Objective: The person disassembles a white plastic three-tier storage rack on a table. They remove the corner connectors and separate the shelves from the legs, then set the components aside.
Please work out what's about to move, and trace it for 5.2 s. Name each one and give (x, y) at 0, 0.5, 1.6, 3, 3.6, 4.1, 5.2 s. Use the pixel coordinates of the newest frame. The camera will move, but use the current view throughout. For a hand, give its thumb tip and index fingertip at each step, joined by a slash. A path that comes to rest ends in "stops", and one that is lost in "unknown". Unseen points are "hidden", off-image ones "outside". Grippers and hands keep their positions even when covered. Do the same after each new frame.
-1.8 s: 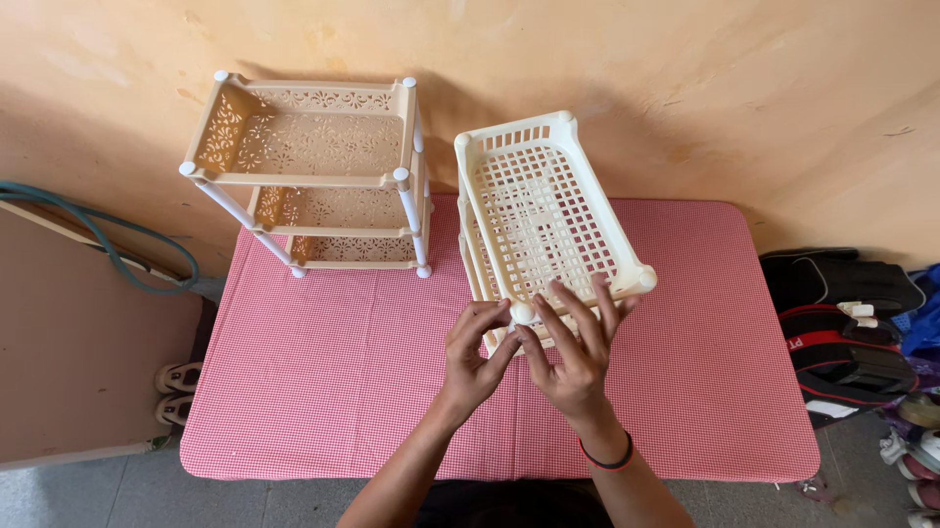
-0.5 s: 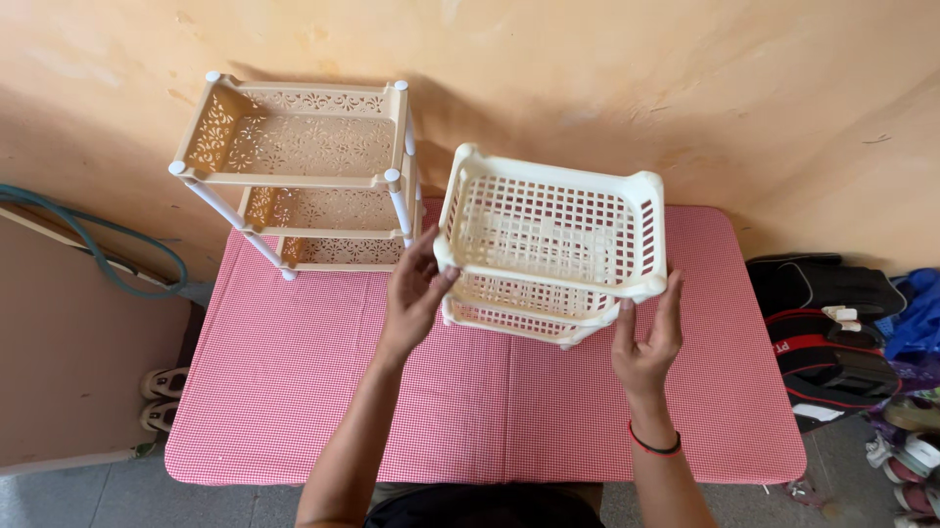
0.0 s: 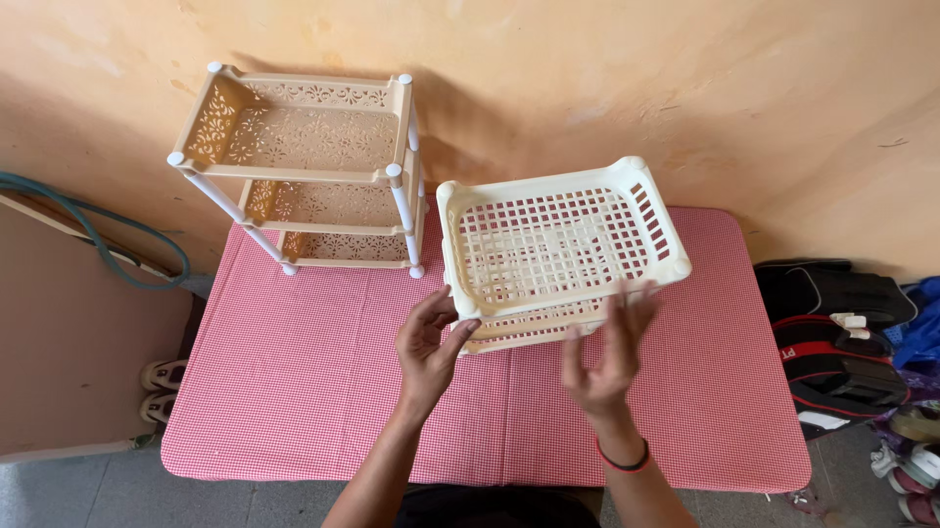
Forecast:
white plastic lattice tray: (558, 242) (579, 253) (596, 259) (595, 255) (555, 235) (540, 243) (553, 240)
white plastic rack with legs: (538, 282) (540, 283) (553, 290) (556, 292) (546, 287) (525, 277) (532, 274)
left hand: (474, 325)/(452, 284) (519, 361)/(498, 324) (544, 373)/(538, 350) (482, 282)/(477, 236) (493, 343)/(481, 306) (533, 378)/(518, 341) (544, 370)/(546, 346)
right hand: (572, 325)/(612, 298) (523, 355)/(526, 330) (534, 365)/(537, 338) (540, 371)/(576, 343) (615, 338)/(645, 315) (631, 315)/(659, 284) (546, 357)/(540, 345)

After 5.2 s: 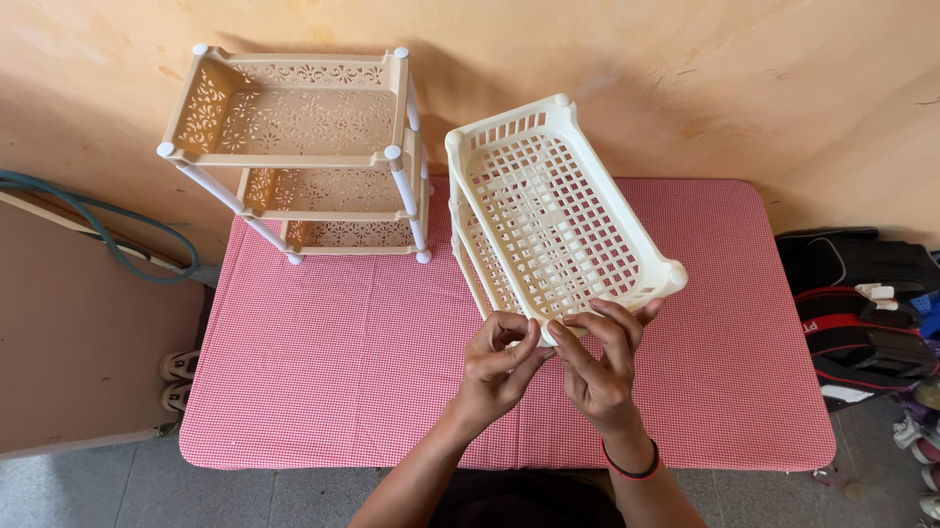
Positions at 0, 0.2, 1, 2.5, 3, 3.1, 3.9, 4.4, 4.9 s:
white plastic lattice tray: (558, 220) (556, 220) (556, 216) (578, 210) (575, 212) (574, 213) (594, 220) (596, 224) (582, 219)
white plastic rack with legs: (536, 257) (534, 258) (533, 256) (547, 268) stops
left hand: (551, 356)/(552, 333) (551, 355)/(552, 331) (549, 354)/(548, 321) (462, 219)/(446, 172) (485, 294)/(461, 245) (491, 305)/(467, 258) (533, 335)/(529, 304) (535, 338)/(532, 306) (512, 326)/(505, 299)
right hand: (552, 344)/(546, 332) (554, 342)/(546, 329) (560, 333)/(545, 320) (642, 315)/(666, 292) (692, 252)/(723, 223) (692, 247)/(727, 216) (535, 327)/(536, 303) (538, 328)/(539, 301) (715, 255)/(767, 220)

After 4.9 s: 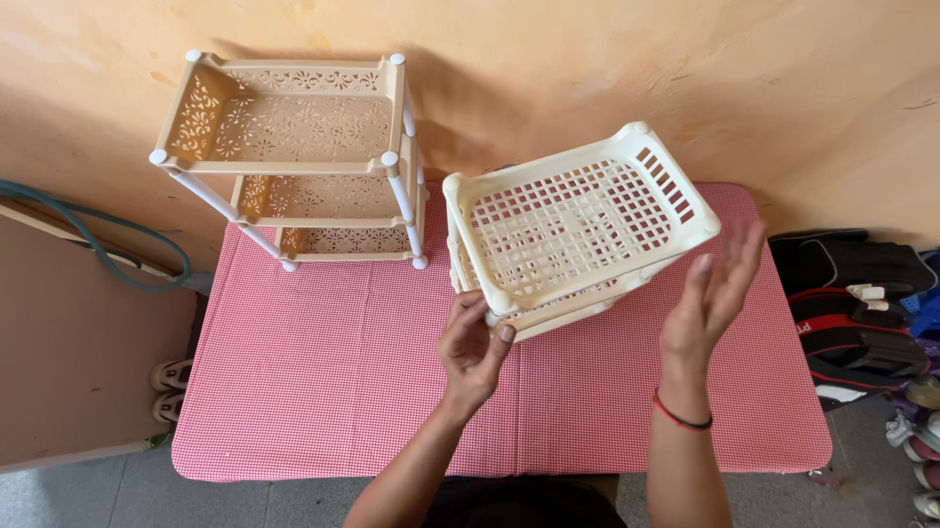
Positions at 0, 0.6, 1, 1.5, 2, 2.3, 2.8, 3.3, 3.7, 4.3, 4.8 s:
white plastic lattice tray: (576, 224) (562, 204) (555, 201) stops
white plastic rack with legs: (546, 267) (542, 263) (536, 261) (527, 256) (528, 243) (530, 241) (526, 242) (529, 239) (540, 237) stops
left hand: (509, 331)/(501, 304) (446, 265)/(448, 248) (417, 181)/(424, 161) (464, 159)/(441, 131) (459, 154)/(448, 138) (449, 152)/(438, 142) (443, 149)/(428, 119) (459, 151)/(434, 114) (528, 144)/(515, 83) (629, 137)/(642, 120) (628, 142)/(642, 115)
right hand: (706, 258)/(756, 223) (699, 256)/(676, 231) (728, 183)/(695, 157) (502, 158)/(481, 121) (460, 144)/(447, 127) (457, 144)/(447, 127) (458, 142)/(445, 123) (522, 145)/(502, 105) (634, 139)/(655, 95) (648, 135)/(664, 119) (649, 141)/(665, 127)

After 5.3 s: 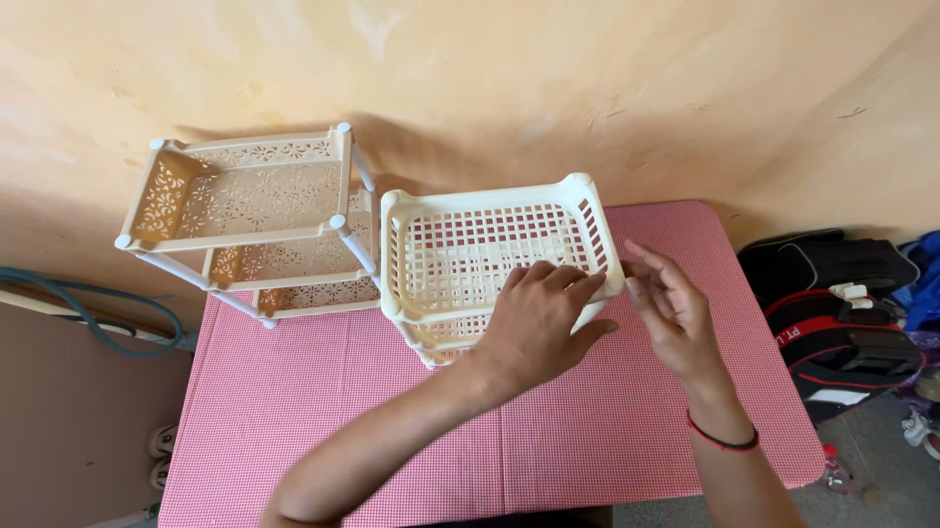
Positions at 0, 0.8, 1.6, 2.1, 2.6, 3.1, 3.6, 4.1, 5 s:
white plastic lattice tray: (496, 252) (497, 252) (488, 260) (473, 265) (474, 244) (483, 258) (478, 348) (485, 420) (495, 430)
left hand: (608, 327)/(598, 282) (592, 307)/(596, 281) (387, 338)/(367, 304) (381, 330)/(387, 303) (379, 323)/(375, 302) (364, 320)/(352, 300) (383, 392)/(348, 364) (400, 431)/(388, 395) (428, 421)/(408, 382)
right hand: (628, 282)/(626, 244) (622, 294)/(619, 262) (451, 360)/(457, 325) (397, 341)/(385, 314) (415, 339)/(383, 323) (411, 364)/(386, 355) (458, 464)/(464, 444) (563, 400)/(572, 366) (552, 389)/(562, 355)

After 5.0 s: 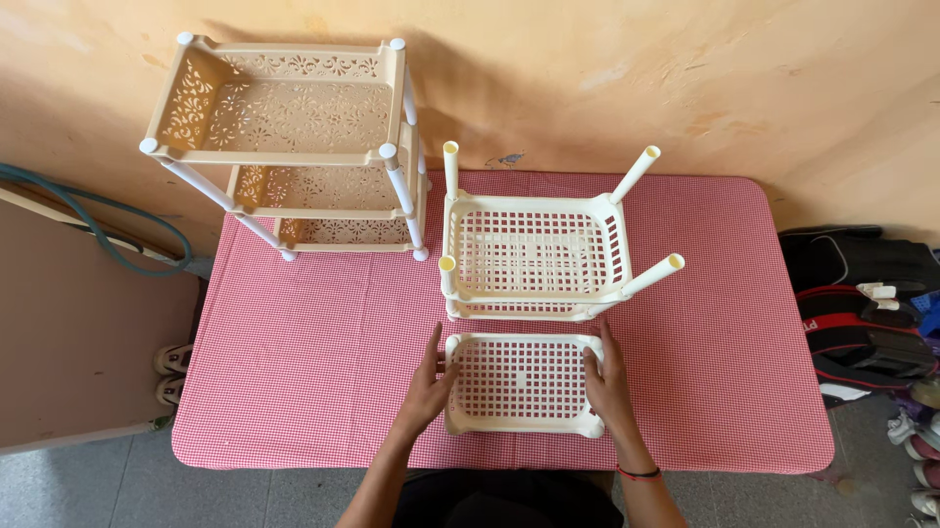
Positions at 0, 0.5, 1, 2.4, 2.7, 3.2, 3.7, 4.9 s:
white plastic lattice tray: (523, 381) (526, 366) (526, 331) (515, 360) (515, 358) (512, 373) stops
white plastic rack with legs: (536, 252) (536, 252) (536, 212) stops
left hand: (457, 365)/(439, 325) (461, 344)/(449, 303) (463, 313)/(450, 276) (451, 340)/(444, 318) (451, 340)/(444, 322) (451, 346)/(443, 323) (488, 379)/(459, 328) (473, 366)/(470, 330)
right hand: (585, 349)/(600, 316) (584, 336)/(599, 302) (577, 304)/(595, 270) (579, 330)/(580, 308) (578, 332)/(580, 310) (574, 356)/(574, 344) (552, 391)/(556, 372) (548, 343)/(559, 313)

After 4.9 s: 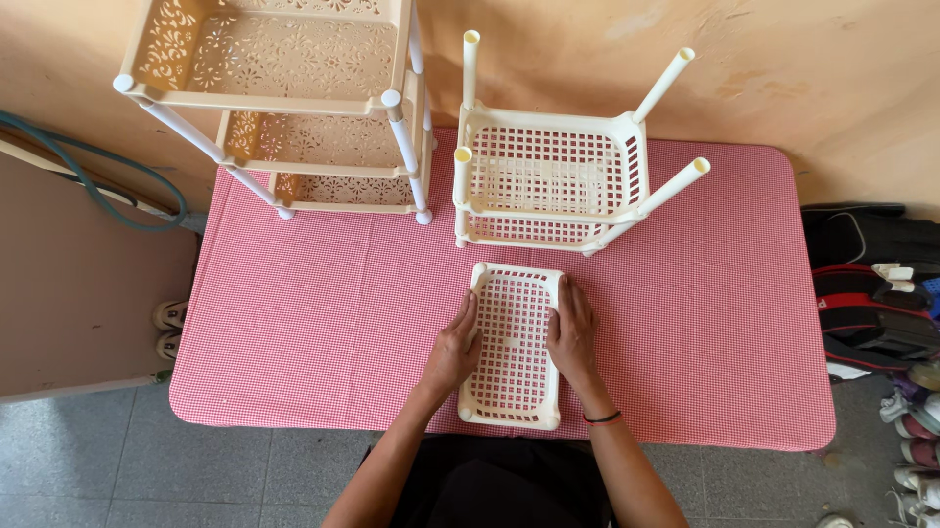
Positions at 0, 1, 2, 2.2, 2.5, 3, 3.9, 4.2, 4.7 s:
white plastic lattice tray: (513, 346) (516, 335) (507, 326) (506, 324) (505, 324) (506, 324) (513, 319) (519, 327) (513, 334)
left hand: (474, 332)/(472, 295) (467, 369)/(459, 329) (454, 324)/(437, 290) (460, 340)/(444, 306) (455, 341)/(444, 316) (455, 338)/(446, 314) (466, 363)/(451, 351) (467, 360)/(448, 343) (452, 358)/(435, 340)
right hand: (552, 310)/(564, 279) (567, 327)/(586, 291) (575, 332)/(584, 308) (573, 330)/(584, 304) (572, 327)/(581, 304) (575, 326)/(582, 305) (602, 324)/(590, 307) (621, 364)/(584, 319) (558, 361)/(590, 313)

